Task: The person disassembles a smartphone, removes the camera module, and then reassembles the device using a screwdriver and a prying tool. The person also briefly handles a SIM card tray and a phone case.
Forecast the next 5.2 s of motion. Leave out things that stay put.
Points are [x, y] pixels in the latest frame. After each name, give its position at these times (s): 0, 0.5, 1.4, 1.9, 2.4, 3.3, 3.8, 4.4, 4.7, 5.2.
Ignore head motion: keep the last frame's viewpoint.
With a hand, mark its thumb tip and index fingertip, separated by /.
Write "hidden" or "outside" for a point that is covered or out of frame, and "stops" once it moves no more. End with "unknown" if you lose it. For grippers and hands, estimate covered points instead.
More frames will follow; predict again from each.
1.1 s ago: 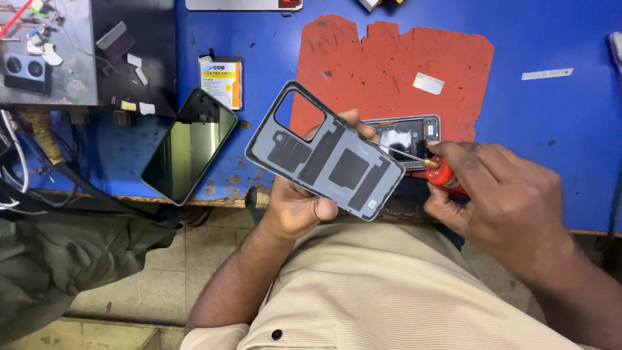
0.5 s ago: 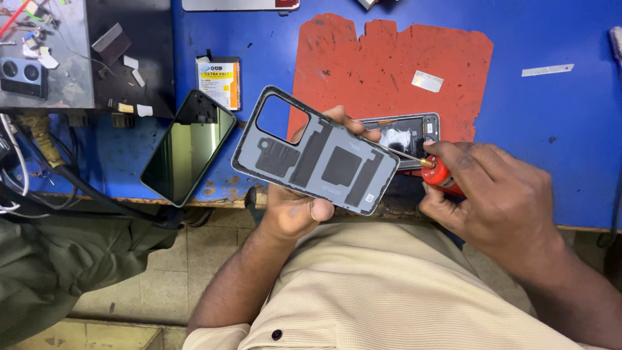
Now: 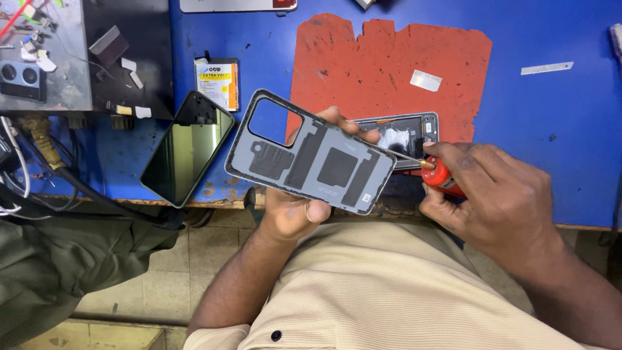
gray phone back cover: [311, 153] [309, 153] [299, 156] [293, 155] [285, 150] [327, 163] [311, 221] [333, 206] [342, 211] [343, 213]
red-handled screwdriver: [431, 167] [434, 170] [439, 177] [442, 179] [441, 182] [469, 153] [459, 146] [408, 168] [410, 165] [414, 165]
left hand: [314, 218]/[335, 113] [314, 215]/[331, 114] [312, 210]/[319, 118] [307, 207]/[311, 116] [300, 203]/[300, 109] [277, 158]/[356, 111] [317, 179]/[380, 177] [338, 164]/[367, 149] [346, 160]/[365, 161] [348, 159]/[367, 164]
right hand: [424, 187]/[437, 147] [428, 191]/[440, 150] [436, 198]/[446, 157] [437, 200]/[448, 161] [438, 203]/[446, 162] [473, 163]/[473, 129] [470, 154]/[447, 121] [413, 182]/[410, 146] [419, 176]/[412, 144] [425, 177]/[419, 145]

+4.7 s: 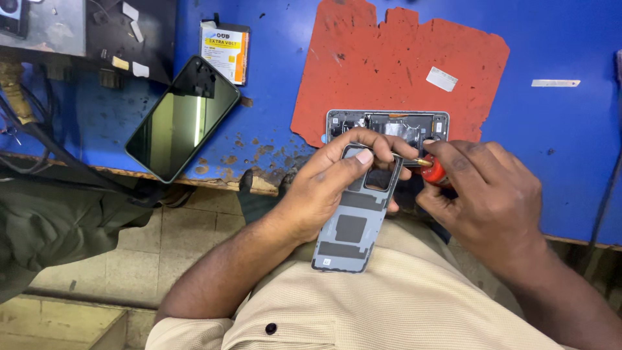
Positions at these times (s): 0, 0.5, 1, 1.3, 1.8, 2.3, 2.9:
right hand: [434, 179]/[436, 144] [440, 180]/[442, 147] [438, 187]/[442, 151] [439, 185]/[443, 150] [439, 184]/[441, 149] [438, 183]/[443, 148] [445, 187]/[448, 150]

